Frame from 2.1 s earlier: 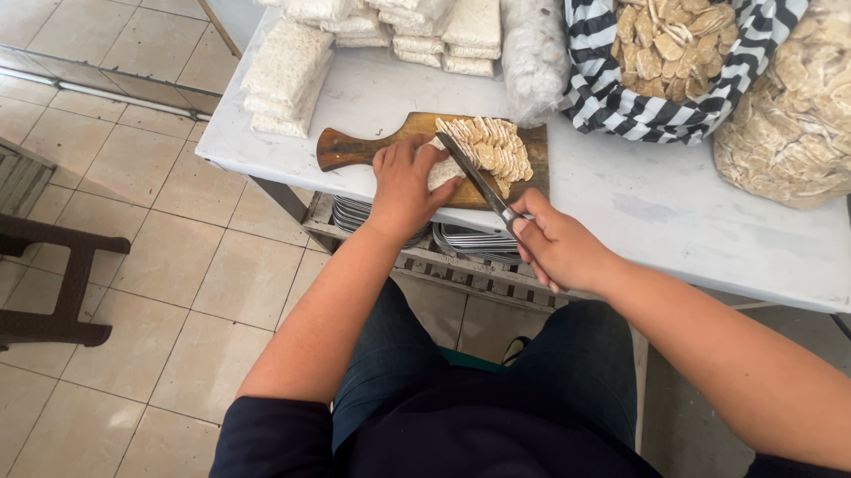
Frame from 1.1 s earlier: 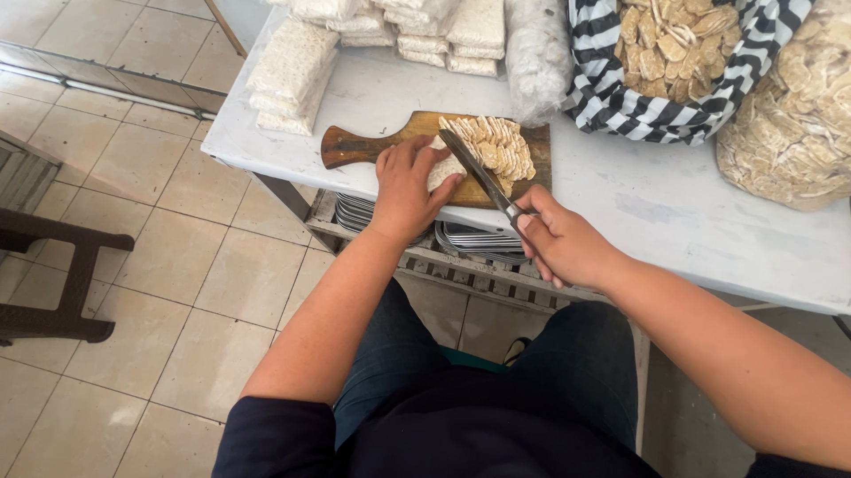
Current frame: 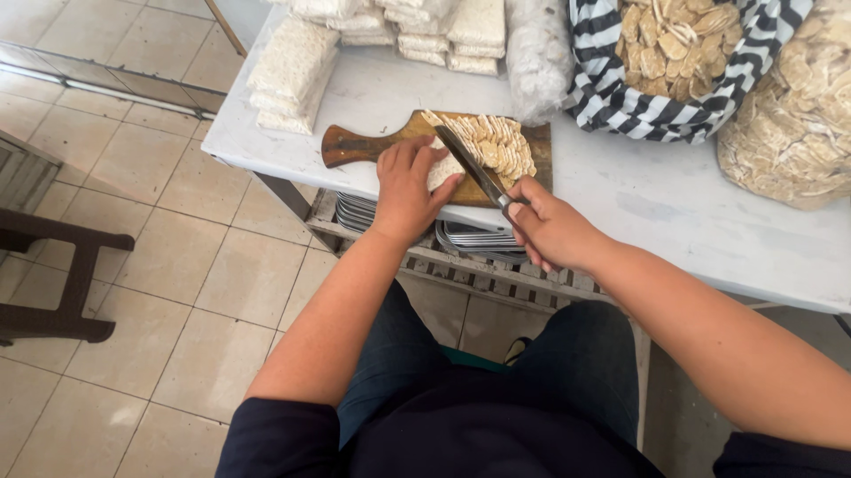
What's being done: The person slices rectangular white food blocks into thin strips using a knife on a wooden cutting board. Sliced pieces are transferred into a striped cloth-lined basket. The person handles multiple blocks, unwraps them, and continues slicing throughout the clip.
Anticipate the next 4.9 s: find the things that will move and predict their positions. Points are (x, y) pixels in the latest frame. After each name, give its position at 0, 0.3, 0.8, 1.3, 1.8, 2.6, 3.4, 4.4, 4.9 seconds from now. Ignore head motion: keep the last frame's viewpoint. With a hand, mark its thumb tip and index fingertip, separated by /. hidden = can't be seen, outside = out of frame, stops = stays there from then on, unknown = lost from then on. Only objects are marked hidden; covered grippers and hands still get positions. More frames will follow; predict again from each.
kitchen knife: (491, 190) (501, 200) (471, 175) (495, 203) (499, 203) (494, 203) (470, 179) (492, 201) (497, 210)
right hand: (511, 212)/(506, 210) (529, 229)/(521, 227) (489, 198)/(487, 197) (516, 226)/(511, 224) (523, 229)/(516, 225) (515, 225)/(510, 222) (485, 200)/(483, 199) (516, 224)/(509, 221) (525, 235)/(519, 237)

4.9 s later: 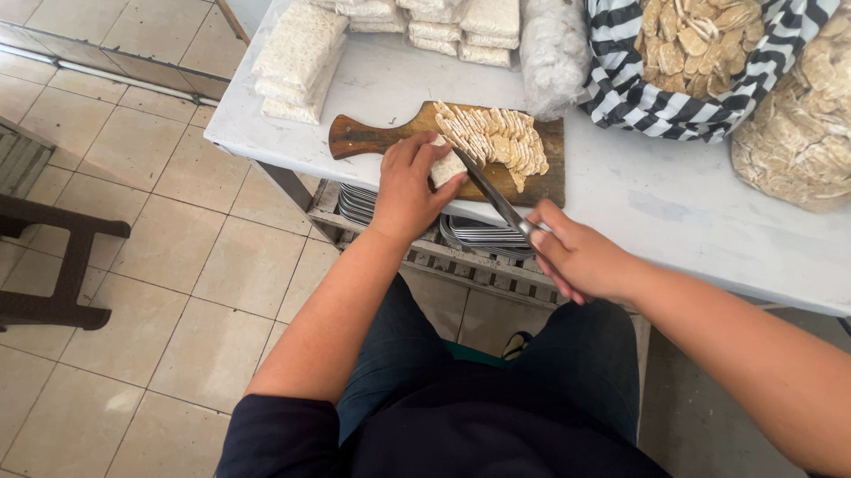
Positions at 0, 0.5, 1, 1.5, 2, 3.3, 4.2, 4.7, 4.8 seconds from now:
kitchen knife: (505, 208) (499, 189) (476, 177) (506, 201) (478, 180) (497, 200) (493, 194) (518, 218) (522, 218)
right hand: (534, 235)/(526, 237) (524, 217)/(517, 213) (496, 201)/(493, 201) (530, 223)/(523, 220) (496, 202)/(493, 202) (516, 219)/(515, 220) (515, 212)/(511, 215) (547, 239)/(544, 245) (549, 236)/(545, 242)

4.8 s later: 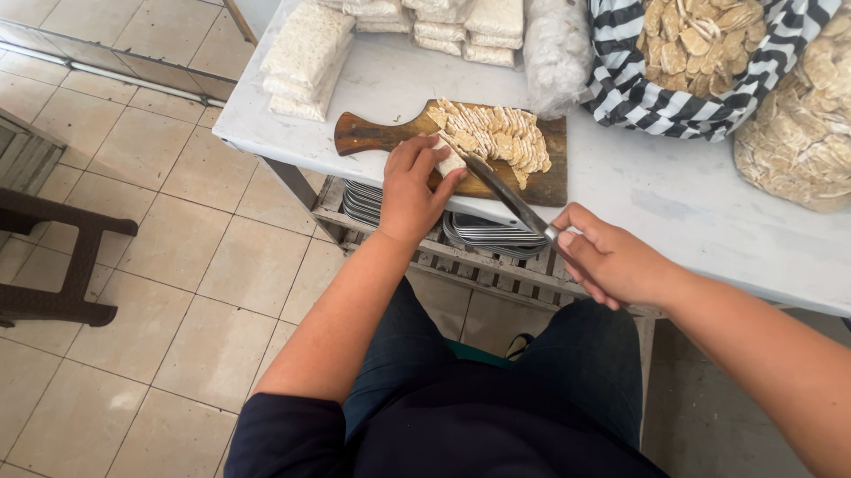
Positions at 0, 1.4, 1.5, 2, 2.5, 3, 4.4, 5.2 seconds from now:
kitchen knife: (528, 216) (513, 206) (508, 202) (506, 205) (511, 206) (474, 178) (503, 206) (502, 201)
right hand: (555, 234)/(551, 241) (541, 229)/(534, 229) (535, 226)/(528, 226) (528, 223)/(526, 225) (540, 229)/(532, 229) (490, 193)/(486, 195) (524, 223)/(524, 229) (527, 219)/(521, 221)

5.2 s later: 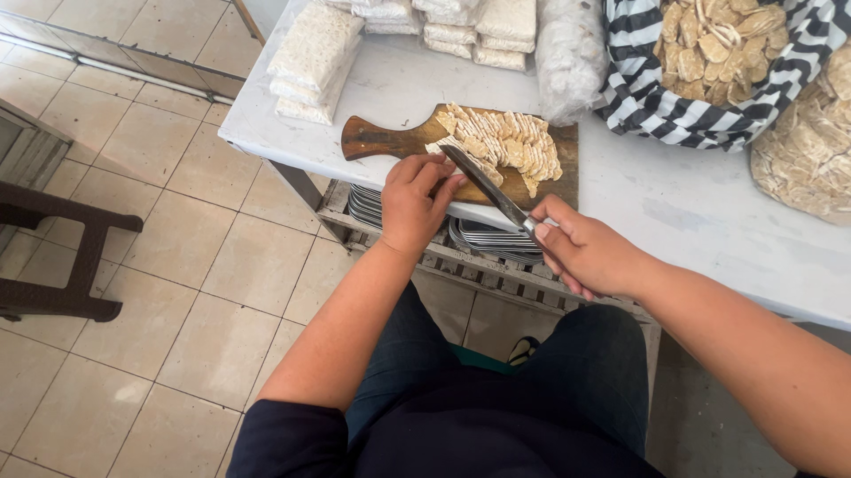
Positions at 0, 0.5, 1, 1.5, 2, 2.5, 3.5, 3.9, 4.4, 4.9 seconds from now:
kitchen knife: (511, 210) (520, 224) (516, 217) (478, 191) (539, 229) (494, 205) (503, 218) (513, 225) (523, 233) (516, 224)
right hand: (537, 229)/(530, 230) (541, 238)/(538, 243) (548, 239)/(537, 240) (498, 207)/(495, 208) (569, 247)/(561, 250) (513, 222)/(506, 219) (531, 237)/(521, 236) (537, 243)/(532, 246) (556, 252)/(545, 252) (538, 238)/(536, 243)

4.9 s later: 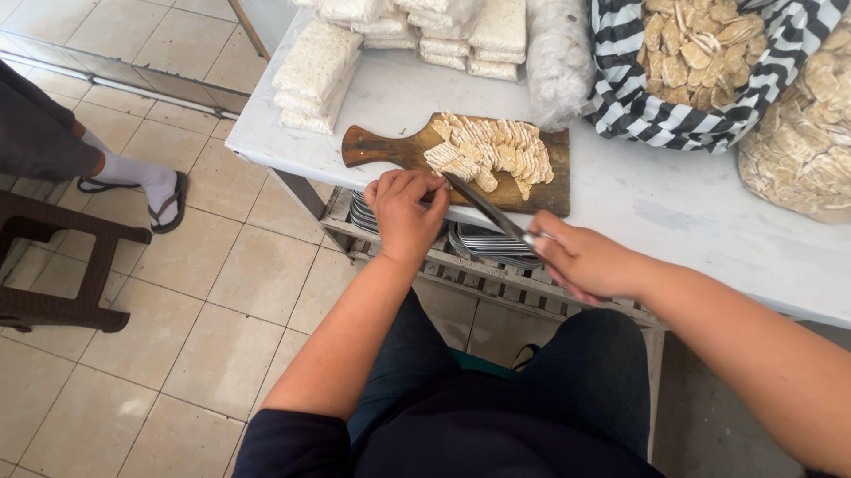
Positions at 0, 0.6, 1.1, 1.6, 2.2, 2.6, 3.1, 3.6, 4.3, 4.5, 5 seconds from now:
kitchen knife: (512, 228) (579, 275) (615, 295) (670, 290) (793, 136) (706, 40) (716, 33) (710, 3) (728, 49) (712, 52) (754, 57)
wooden cutting board: (480, 161) (475, 165) (484, 160) (481, 177) (673, 7) (680, 6) outside outside outside (526, 109) (495, 178)
pile of thin tempeh slices: (491, 149) (491, 149) (505, 146) (505, 155) outside outside outside (688, 33) stops
left hand: (443, 187)/(440, 185) (392, 173)/(397, 134) (396, 166)/(392, 138) (383, 186)/(369, 156) (572, 14)/outside outside outside outside outside (436, 82)/(420, 55) (418, 176)/(416, 151)
right hand: (533, 241)/(532, 247) (612, 295)/(595, 290) (644, 318)/(619, 311) (697, 317)/(670, 308) (800, 194)/(786, 162) (732, 69)/(707, 56) (733, 61)/(719, 57) (741, 33)/(716, 28) (722, 75)/(722, 69) (713, 74)/(712, 67) (753, 92)/(753, 76)

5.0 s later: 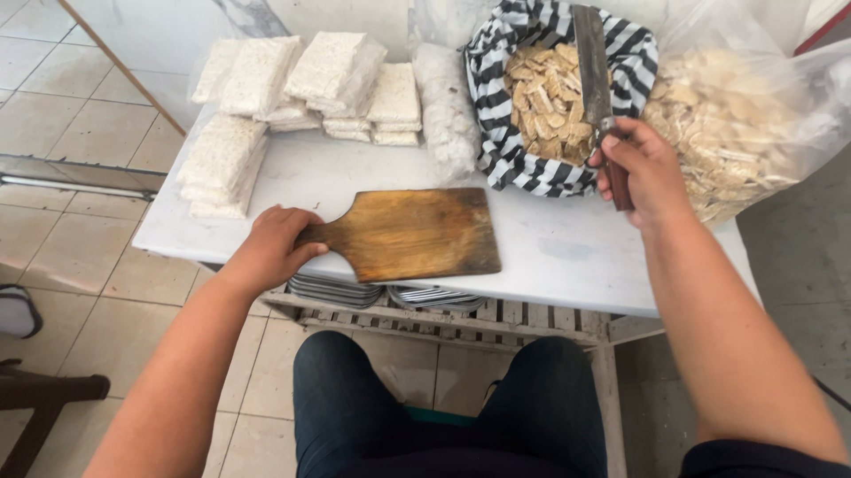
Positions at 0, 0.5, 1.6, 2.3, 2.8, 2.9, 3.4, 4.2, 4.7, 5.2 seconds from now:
kitchen knife: (601, 110) (636, 97) (603, 149) (525, 232) (457, 263) (444, 276) (441, 284) (442, 285) (450, 309) (441, 279)
plastic-wrapped white tempeh block: (221, 151) (221, 151) (221, 151) (227, 136) (332, 182) (359, 195) (392, 206) (399, 210) (377, 202) (403, 220)
basket with black-and-white striped lining: (558, 100) (552, 92) (557, 76) (540, 95) stops
left hand: (323, 248)/(318, 224) (501, 136)/(512, 113) (514, 92)/(505, 86) (262, 159)/(212, 120) (310, 177)/(342, 168) (338, 187)/(359, 180) (379, 200)/(379, 175) (387, 205)/(391, 184) (362, 198)/(365, 181) (394, 220)/(395, 197)
right hand: (606, 140)/(605, 125) (599, 145)/(617, 134) (578, 209)/(586, 188) (512, 276)/(512, 259) (464, 304)/(452, 281) (450, 321)/(439, 283) (456, 307)/(444, 270) (456, 308)/(444, 272) (465, 331)/(452, 294) (459, 301)/(448, 268)

